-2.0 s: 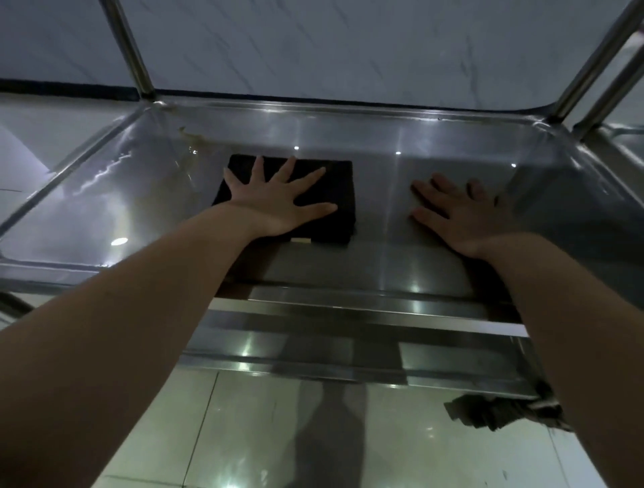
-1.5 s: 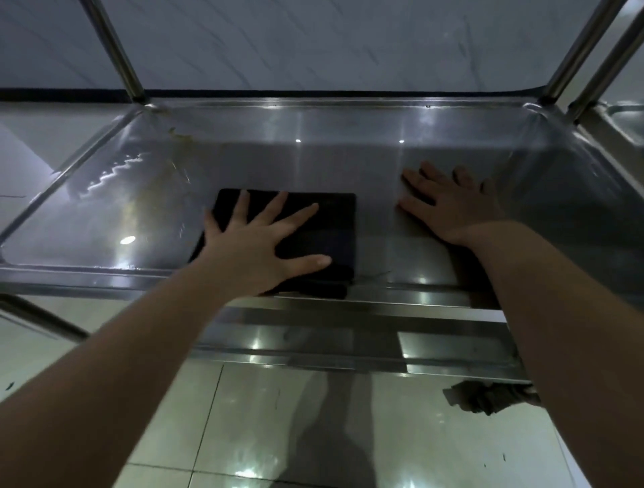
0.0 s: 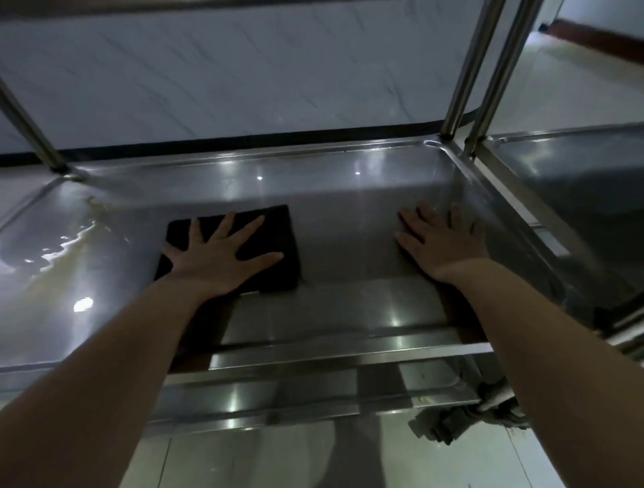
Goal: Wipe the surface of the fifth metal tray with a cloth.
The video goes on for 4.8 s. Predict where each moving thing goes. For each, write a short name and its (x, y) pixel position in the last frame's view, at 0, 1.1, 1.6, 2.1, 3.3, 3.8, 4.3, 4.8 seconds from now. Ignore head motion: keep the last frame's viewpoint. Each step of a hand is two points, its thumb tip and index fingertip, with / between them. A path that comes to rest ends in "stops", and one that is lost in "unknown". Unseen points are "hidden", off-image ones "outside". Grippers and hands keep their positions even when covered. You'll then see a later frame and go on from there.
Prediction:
black folded cloth with yellow corner: (229, 252) (290, 282) (200, 281) (93, 289) (103, 236) outside (30, 236) outside
left hand: (278, 255)/(260, 215) (344, 299)/(328, 239) (251, 290)/(241, 239) (138, 297)/(140, 247) (156, 224)/(152, 197) (51, 339)/(61, 285) (84, 226)/(79, 198) outside/(5, 284)
right hand: (399, 231)/(404, 205) (438, 223)/(437, 201) (255, 214)/(260, 195) (209, 224)/(220, 198) (179, 228)/(188, 204) (116, 242)/(130, 212) (116, 243)/(132, 215) (106, 243)/(141, 216)

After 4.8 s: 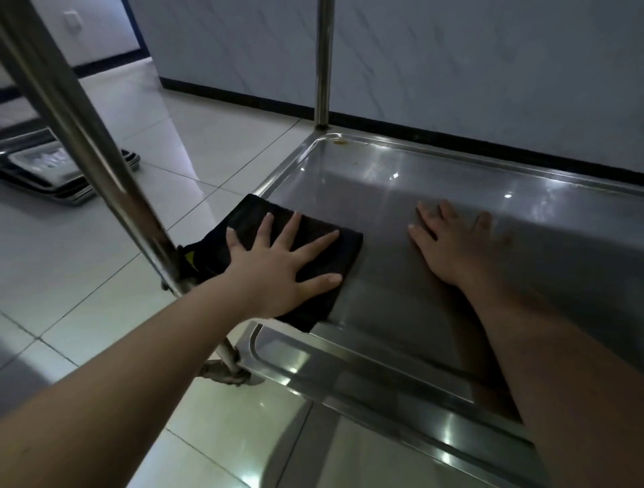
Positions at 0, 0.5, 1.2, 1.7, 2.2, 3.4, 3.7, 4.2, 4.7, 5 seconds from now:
black folded cloth with yellow corner: (277, 259) (327, 198) (279, 264) (424, 308) (439, 308) outside outside outside outside (604, 399)
left hand: (337, 275)/(336, 229) (383, 205)/(374, 173) (340, 279)/(333, 232) (484, 293)/(455, 248) (430, 248)/(424, 234) outside outside (579, 445)/(586, 415) (534, 404)/(535, 376) (531, 403)/(532, 375)
right hand: (408, 220)/(422, 200) (403, 235)/(414, 206) (405, 229)/(415, 205) (479, 235)/(468, 226) (490, 250)/(492, 244) outside outside outside (601, 480)/(596, 439) (571, 382)/(576, 358)

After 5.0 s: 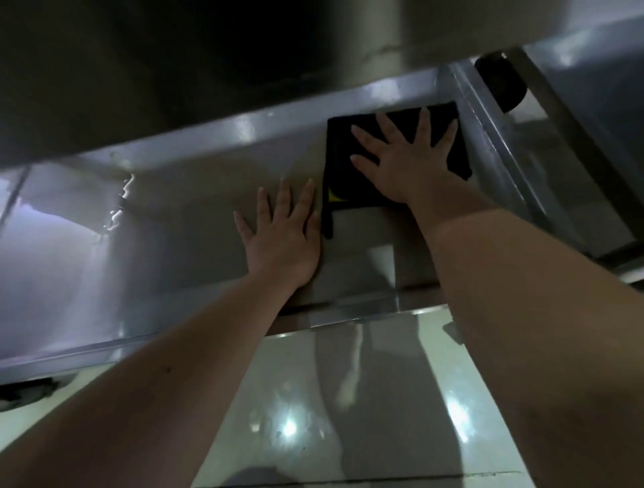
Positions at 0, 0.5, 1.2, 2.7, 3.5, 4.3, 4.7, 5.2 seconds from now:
black folded cloth with yellow corner: (396, 155) (426, 265) (403, 171) (457, 217) (319, 257) (335, 269) (324, 180) (337, 262)
left hand: (313, 212)/(308, 178) (309, 214)/(308, 180) (312, 213)/(310, 178) (317, 216)/(314, 183) (241, 229)/(246, 194) (240, 231)/(242, 196) (238, 231)/(238, 197) (177, 253)/(177, 219)
right hand: (352, 158)/(356, 125) (391, 278)/(377, 230) (375, 219)/(382, 175) (410, 228)/(411, 180) (271, 261)/(267, 218) (287, 273)/(288, 224) (275, 189)/(284, 153) (288, 271)/(292, 223)

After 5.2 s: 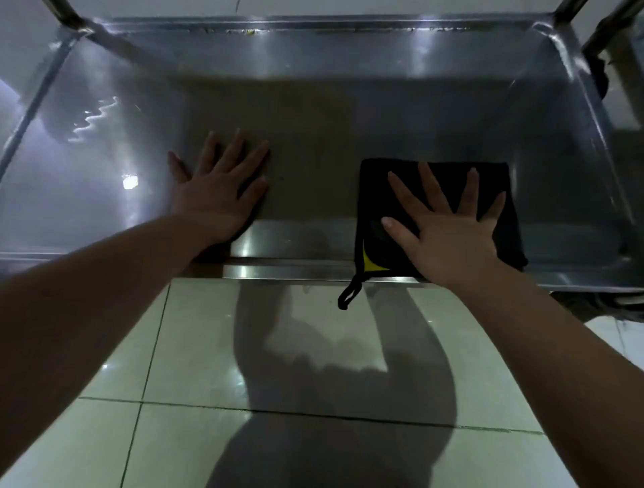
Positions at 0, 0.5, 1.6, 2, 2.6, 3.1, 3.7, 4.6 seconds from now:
black folded cloth with yellow corner: (439, 217) (347, 230) (355, 160) (324, 210) (302, 212) (219, 201) (227, 137) (228, 132)
left hand: (261, 176)/(264, 140) (263, 175)/(268, 139) (260, 174)/(266, 139) (259, 169)/(259, 130) (357, 223)/(346, 172) (273, 218)/(265, 165) (278, 150)/(273, 107) (275, 142)/(269, 104)
right hand: (385, 217)/(395, 170) (296, 236)/(304, 187) (309, 160)/(317, 121) (271, 213)/(284, 169) (375, 194)/(379, 158) (348, 198)/(357, 159) (307, 178)/(315, 141) (307, 175)/(315, 138)

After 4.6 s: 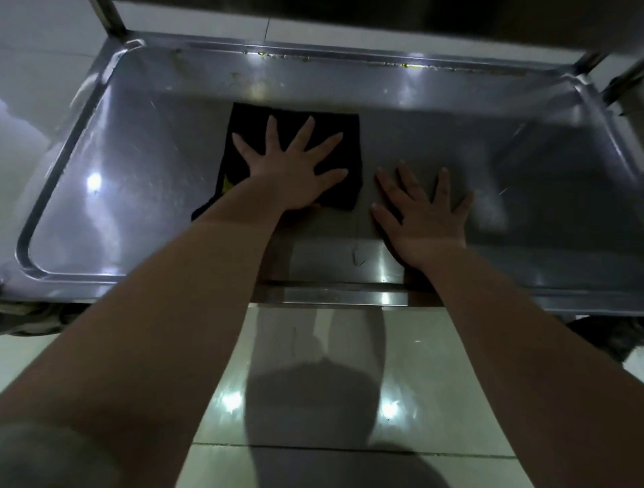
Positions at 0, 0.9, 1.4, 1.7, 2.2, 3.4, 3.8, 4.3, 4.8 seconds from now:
black folded cloth with yellow corner: (293, 156) (177, 226) (201, 134) (149, 222) (128, 228) (143, 154) (158, 172) (288, 227) (336, 232)
left hand: (344, 169)/(335, 131) (238, 244)/(229, 191) (254, 148)/(246, 109) (205, 242)/(201, 187) (187, 239)/(174, 186) (198, 167)/(187, 127) (226, 188)/(209, 141) (348, 253)/(332, 197) (399, 260)/(386, 203)
right hand: (375, 203)/(381, 167) (298, 192)/(303, 158) (277, 205)/(287, 164) (280, 207)/(290, 165) (239, 193)/(245, 159) (251, 205)/(252, 168) (404, 219)/(408, 180) (412, 223)/(411, 183) (463, 252)/(458, 212)

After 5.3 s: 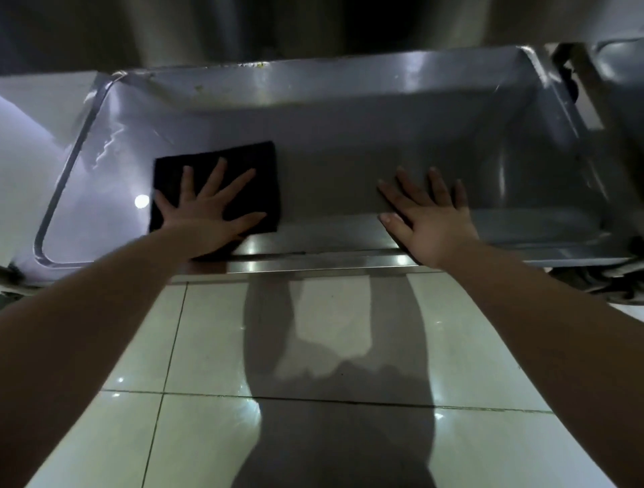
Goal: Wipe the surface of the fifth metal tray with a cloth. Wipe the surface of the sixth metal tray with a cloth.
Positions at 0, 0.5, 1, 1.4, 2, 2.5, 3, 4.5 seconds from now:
black folded cloth with yellow corner: (215, 198) (340, 219) (337, 224) (329, 232) hidden hidden hidden hidden
left hand: (263, 216)/(249, 171) (401, 249)/(391, 202) (307, 183)/(306, 166) (277, 219)/(281, 204) unknown
right hand: (385, 212)/(382, 177) (407, 191)/(410, 160) (369, 193)/(373, 178) (394, 218)/(378, 204) unknown

